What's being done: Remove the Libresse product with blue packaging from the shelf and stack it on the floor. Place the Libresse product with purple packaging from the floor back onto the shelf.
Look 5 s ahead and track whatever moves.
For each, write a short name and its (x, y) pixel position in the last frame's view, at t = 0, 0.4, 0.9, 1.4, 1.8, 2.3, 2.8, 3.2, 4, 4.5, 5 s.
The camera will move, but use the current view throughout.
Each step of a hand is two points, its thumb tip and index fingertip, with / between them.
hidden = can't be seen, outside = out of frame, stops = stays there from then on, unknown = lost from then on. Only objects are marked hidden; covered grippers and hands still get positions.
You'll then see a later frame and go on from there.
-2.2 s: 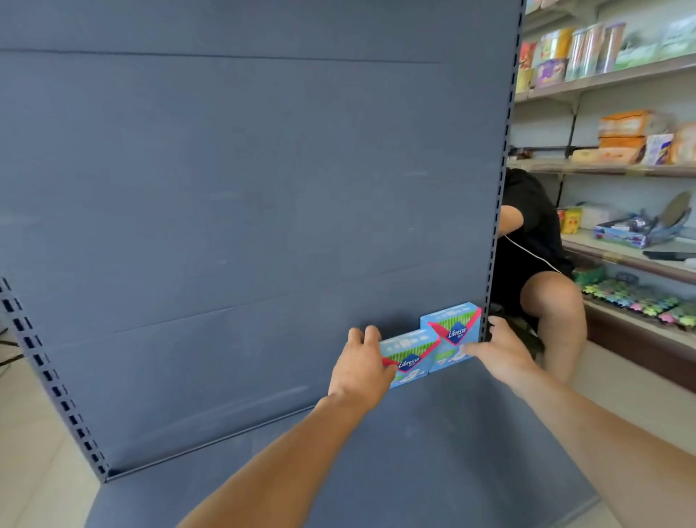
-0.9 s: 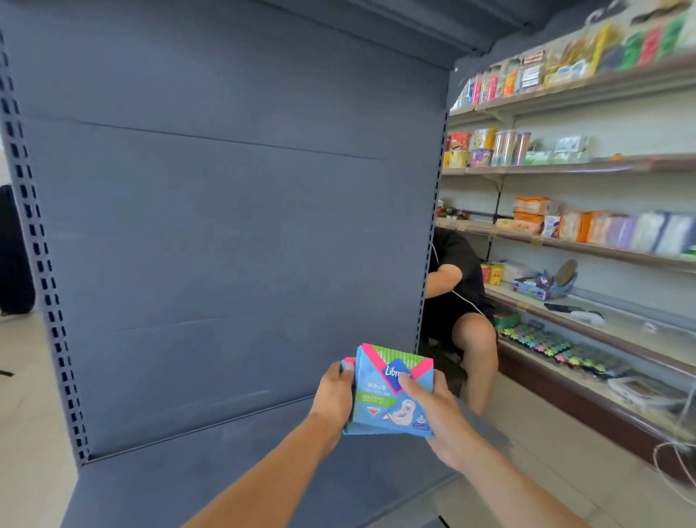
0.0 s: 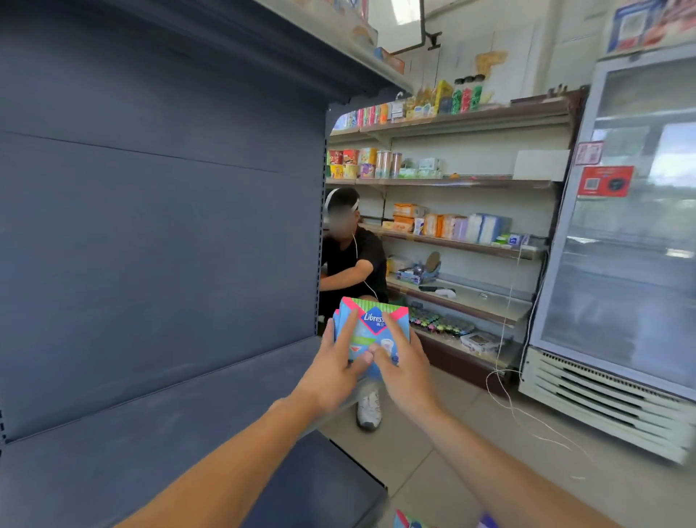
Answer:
blue Libresse pack: (338, 326) (401, 513) outside outside outside outside hidden hidden hidden hidden hidden
blue Libresse pack: (373, 331) (405, 464) outside outside outside outside stops
left hand: (369, 356)/(356, 310) (377, 500)/(388, 439) outside outside outside outside (454, 504)/(449, 462) (475, 516)/(469, 476) outside outside outside
right hand: (376, 344)/(384, 311) (391, 512)/(417, 452) outside outside outside outside (485, 500)/(490, 473) (512, 522)/(517, 496) outside outside outside

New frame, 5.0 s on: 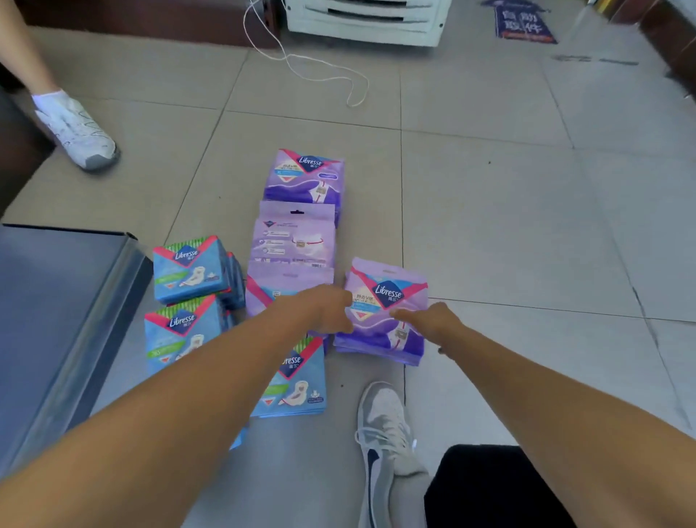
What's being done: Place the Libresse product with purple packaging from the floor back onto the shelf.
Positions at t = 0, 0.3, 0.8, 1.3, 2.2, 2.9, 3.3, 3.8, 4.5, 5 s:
purple Libresse pack: (384, 306) (383, 311) (393, 299) (301, 281) (288, 284) (226, 260) outside hidden hidden hidden
purple Libresse pack: hidden hidden (366, 345) (366, 345) (382, 313) (298, 280) hidden hidden hidden hidden
left hand: (351, 323)/(348, 301) (336, 327)/(334, 310) (325, 310)/(310, 291) (286, 276)/(281, 281) (273, 277)/(266, 281) (242, 254)/(236, 258) outside unknown
right hand: (391, 313)/(415, 319) (383, 320)/(403, 320) (399, 309)/(401, 304) (361, 281)/(362, 291) (379, 314)/(406, 311) (348, 256)/(345, 248) outside unknown

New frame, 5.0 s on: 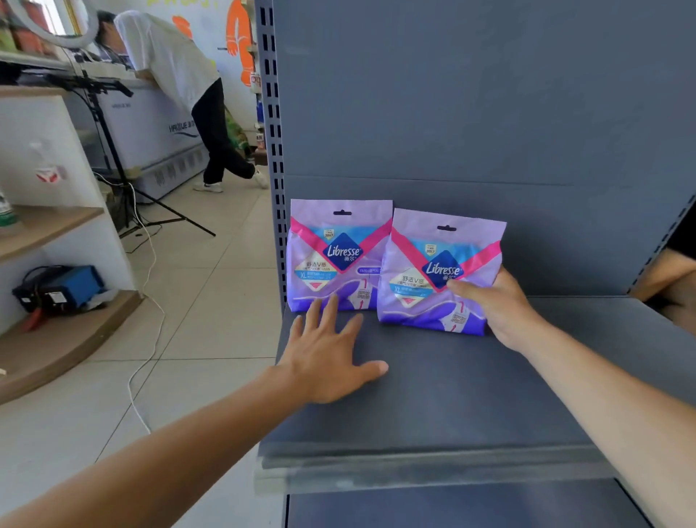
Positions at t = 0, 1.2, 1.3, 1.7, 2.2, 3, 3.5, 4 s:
purple Libresse pack: (439, 272) (441, 258) (441, 258) (449, 258) stops
left hand: (381, 361)/(361, 309) (396, 380)/(373, 323) (395, 379)/(374, 323) (394, 377)/(374, 321) (393, 378)/(374, 323) outside outside outside
right hand: (445, 284)/(452, 265) (448, 267)/(480, 251) (451, 266)/(497, 235) (352, 300)/(317, 272) (350, 307)/(325, 272) outside unknown

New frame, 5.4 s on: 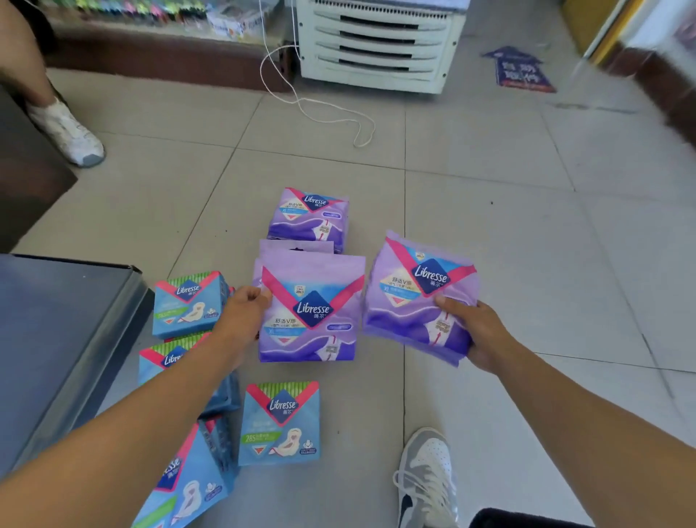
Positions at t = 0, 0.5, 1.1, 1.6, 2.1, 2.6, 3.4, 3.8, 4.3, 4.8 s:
purple Libresse pack: (311, 306) (143, 200) hidden hidden hidden hidden hidden hidden hidden hidden
purple Libresse pack: (422, 296) (265, 209) hidden hidden hidden hidden hidden hidden hidden hidden
left hand: (270, 291)/(269, 302) (165, 188)/(178, 193) unknown
right hand: (432, 299)/(435, 294) (282, 232)/(295, 202) unknown

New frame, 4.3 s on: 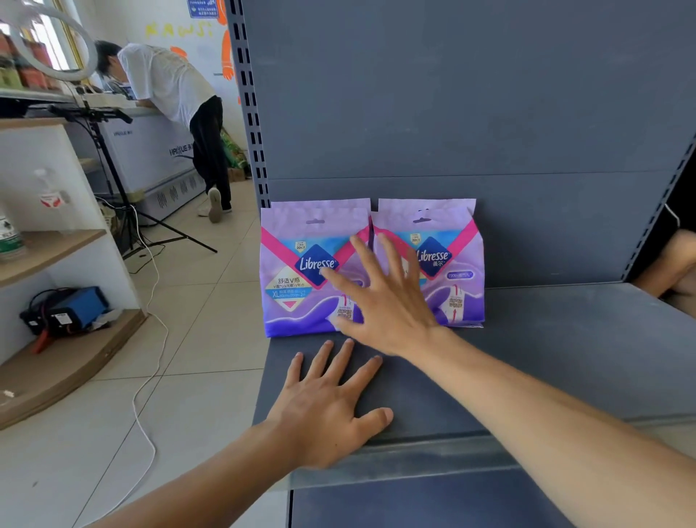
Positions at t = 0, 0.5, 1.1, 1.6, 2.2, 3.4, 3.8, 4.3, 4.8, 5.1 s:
left hand: (388, 405)/(382, 348) (389, 406)/(382, 348) (548, 411)/(527, 364) outside outside outside outside outside outside outside
right hand: (335, 316)/(328, 266) (327, 313)/(320, 263) (574, 394)/(557, 361) outside outside outside outside outside outside outside

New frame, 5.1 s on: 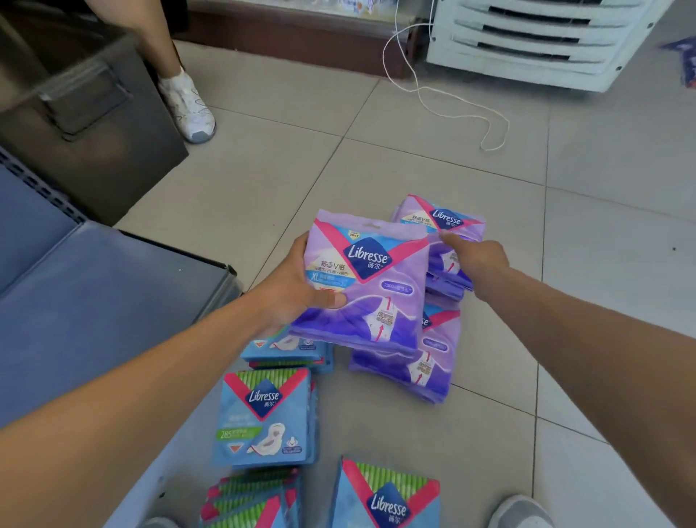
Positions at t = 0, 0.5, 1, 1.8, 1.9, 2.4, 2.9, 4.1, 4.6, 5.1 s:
purple Libresse pack: (364, 283) (372, 284) (282, 208) hidden hidden hidden hidden hidden hidden hidden
purple Libresse pack: (440, 236) (452, 238) (569, 128) hidden hidden hidden hidden outside outside outside
left hand: (345, 305)/(328, 243) (358, 302)/(342, 244) (254, 237)/(204, 144) unknown
right hand: (439, 227)/(463, 253) (433, 246)/(450, 252) (605, 146)/(586, 125) unknown

